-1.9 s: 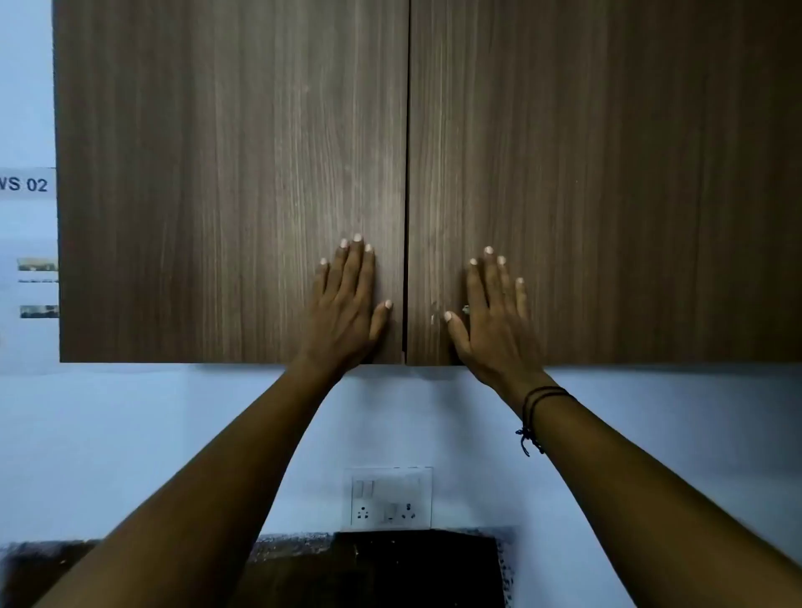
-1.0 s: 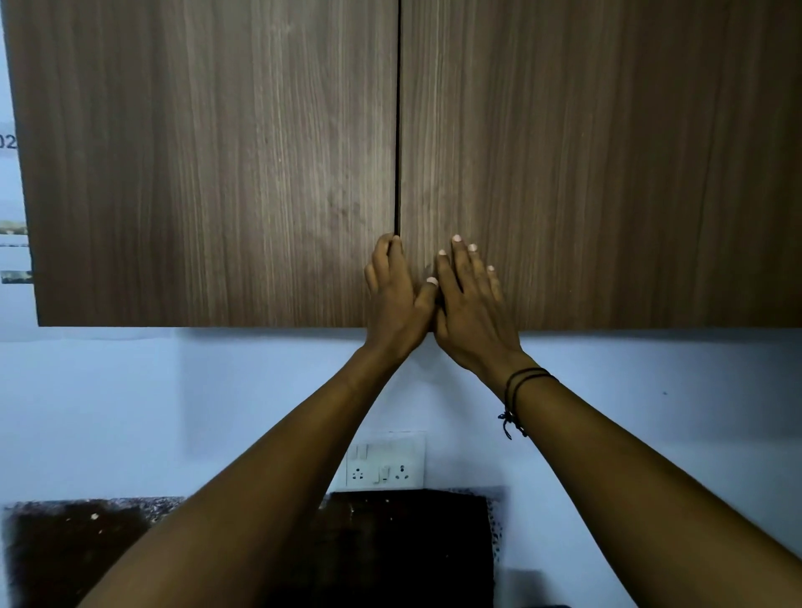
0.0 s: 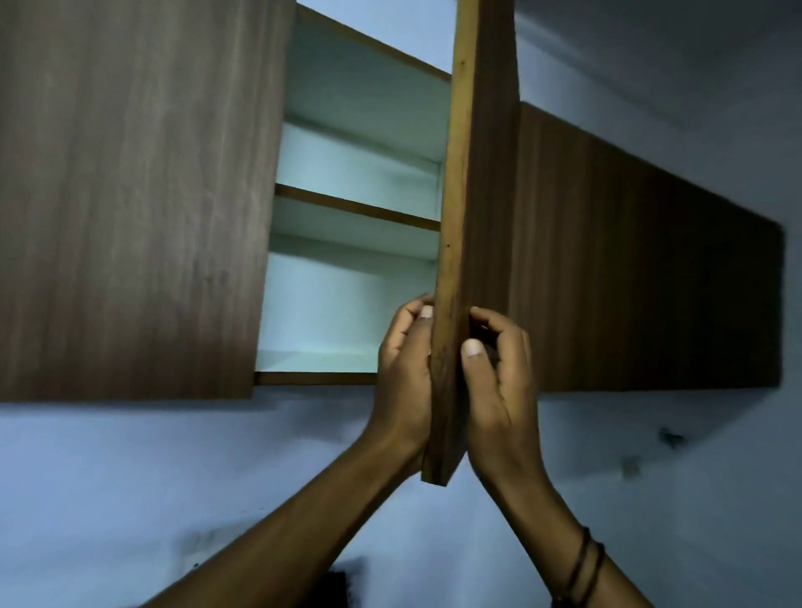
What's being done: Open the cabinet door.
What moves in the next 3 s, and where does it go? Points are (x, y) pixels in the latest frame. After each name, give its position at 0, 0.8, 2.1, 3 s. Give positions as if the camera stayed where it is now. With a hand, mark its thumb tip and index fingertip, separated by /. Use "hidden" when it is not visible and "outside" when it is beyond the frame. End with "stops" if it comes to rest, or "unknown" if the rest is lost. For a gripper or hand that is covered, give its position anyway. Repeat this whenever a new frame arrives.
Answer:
wooden cabinet door: (480, 219) (646, 218) (688, 267) hidden
wooden cabinet door: (132, 194) (132, 194) (132, 194) (62, 179)
left hand: (435, 312)/(459, 306) (770, 357)/(712, 300) (453, 307)/(463, 306) (239, 331)/(215, 277)
right hand: (470, 340)/(466, 308) outside/(771, 369) (476, 325)/(469, 305) (232, 314)/(275, 286)

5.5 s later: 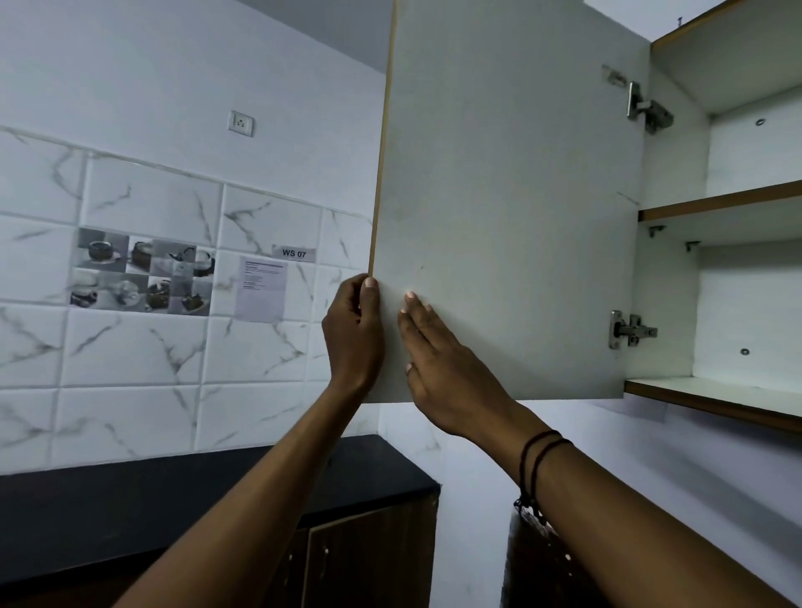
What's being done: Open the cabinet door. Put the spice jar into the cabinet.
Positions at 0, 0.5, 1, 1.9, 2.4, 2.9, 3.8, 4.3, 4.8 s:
wooden cabinet door: (508, 207) (495, 265) stops
grey-lidded garam masala jar: hidden hidden outside outside outside outside (738, 572) (739, 437) (733, 345)
right hand: (410, 357)/(401, 303) (497, 433)/(491, 382) outside outside outside outside (763, 556)/(768, 532) (781, 443)/(801, 424) (763, 343)/(777, 341)

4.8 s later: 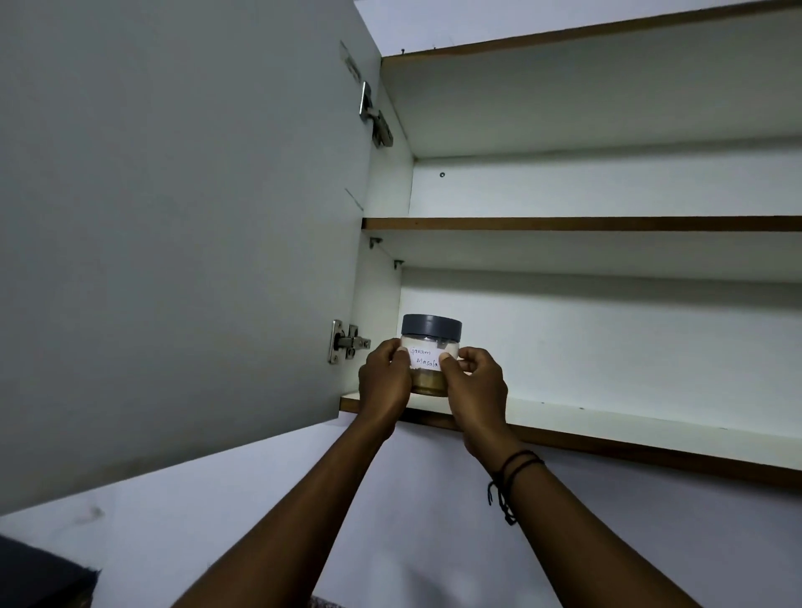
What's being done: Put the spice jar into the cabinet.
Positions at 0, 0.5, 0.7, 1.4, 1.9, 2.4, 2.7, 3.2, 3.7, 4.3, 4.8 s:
grey-lidded garam masala jar: (429, 355) (402, 355) (395, 362) stops
left hand: (400, 351)/(412, 346) (396, 364)/(396, 351) (390, 371)/(397, 359) (385, 426)/(397, 409) outside outside outside outside outside outside outside
right hand: (446, 352)/(453, 350) (401, 377)/(400, 364) (397, 383)/(394, 375) (420, 433)/(415, 419) outside unknown

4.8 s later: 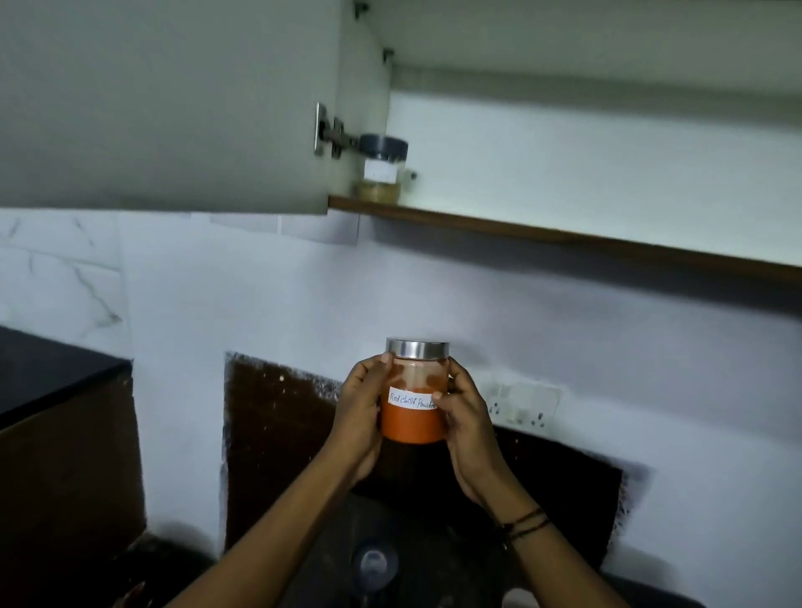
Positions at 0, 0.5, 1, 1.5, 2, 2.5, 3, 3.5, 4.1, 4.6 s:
steel-lidded red chilli powder jar: (415, 391) (452, 206) (443, 156) (430, 173) stops
grey-lidded black pepper jar: (373, 573) (373, 573) (373, 573) (373, 573) (373, 573) (373, 573) (385, 557) (387, 549) (404, 538) (406, 559)
left hand: (390, 358)/(397, 364) (424, 186)/(430, 172) (416, 138)/(428, 137) (428, 178)/(430, 180) (432, 193)/(441, 184) (413, 431)/(426, 421) (387, 556)/(380, 529) (381, 539)/(373, 520) (374, 523)/(380, 524) (380, 534)/(389, 535)
right hand: (431, 394)/(431, 357) (476, 203)/(487, 193) (463, 157)/(464, 155) (424, 179)/(424, 182) (452, 210)/(448, 187) (421, 435)/(417, 419) (377, 593)/(384, 564) (373, 569)/(403, 519) (416, 528)/(427, 507) (437, 529)/(413, 532)

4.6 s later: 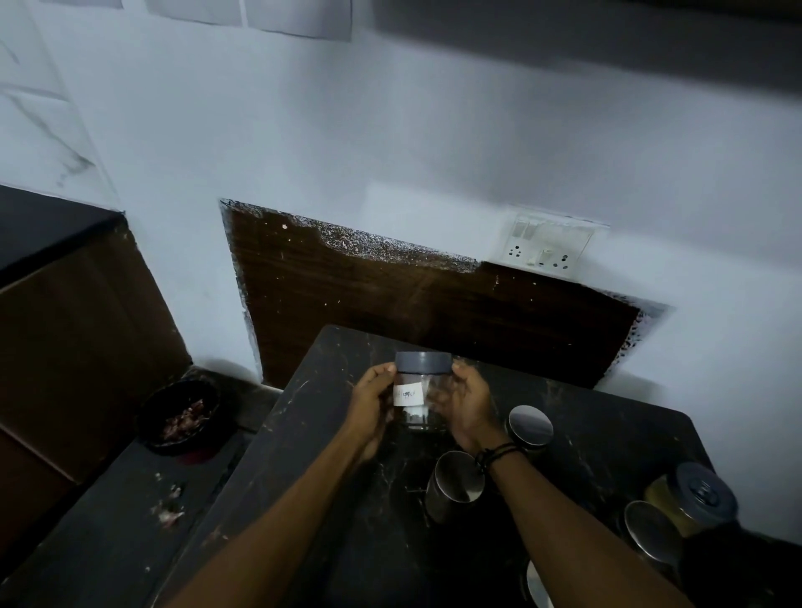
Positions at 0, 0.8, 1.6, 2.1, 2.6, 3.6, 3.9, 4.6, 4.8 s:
grey-lidded black pepper jar: (422, 390) (472, 178) outside outside outside stops
steel-lidded cinnamon jar: (454, 486) hidden hidden hidden hidden (458, 489) (471, 477) (487, 452) (531, 367)
left hand: (397, 371)/(405, 371) (441, 143)/(441, 150) outside outside outside (461, 466)/(466, 459) (441, 442)/(448, 470) (464, 417)/(467, 420) (501, 334)/(503, 335)
right hand: (452, 366)/(429, 368) (493, 179)/(484, 151) outside outside outside (431, 512)/(471, 464) (460, 482)/(498, 452) (502, 437)/(503, 416) (541, 376)/(549, 331)

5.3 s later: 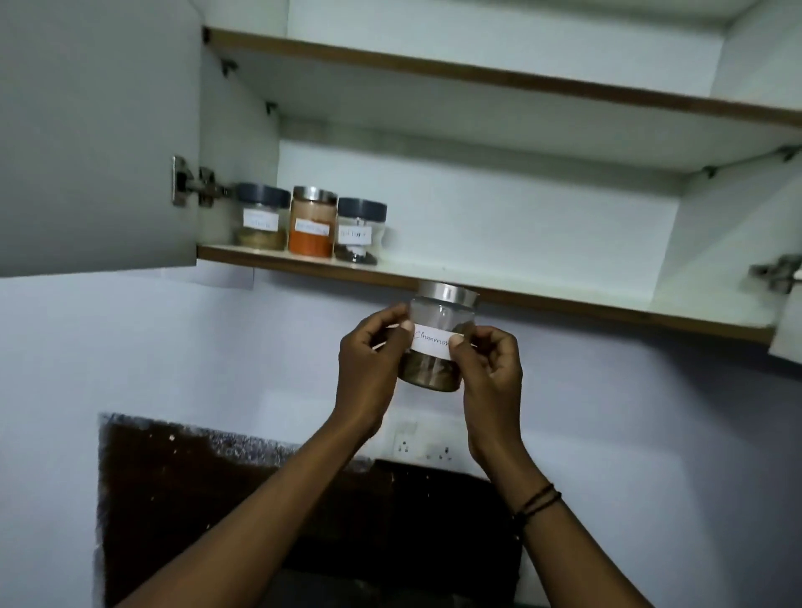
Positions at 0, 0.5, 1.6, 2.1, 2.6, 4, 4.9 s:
steel-lidded cinnamon jar: (437, 337) (434, 226) (416, 239) stops
steel-lidded cloves jar: outside outside outside outside outside outside (465, 513)
left hand: (405, 323)/(407, 305) (403, 216)/(416, 211) (442, 323)/(455, 314) outside outside outside (438, 475)/(440, 474)
right hand: (456, 338)/(468, 332) (448, 243)/(455, 217) (443, 327)/(440, 317) outside outside outside (483, 507)/(480, 488)

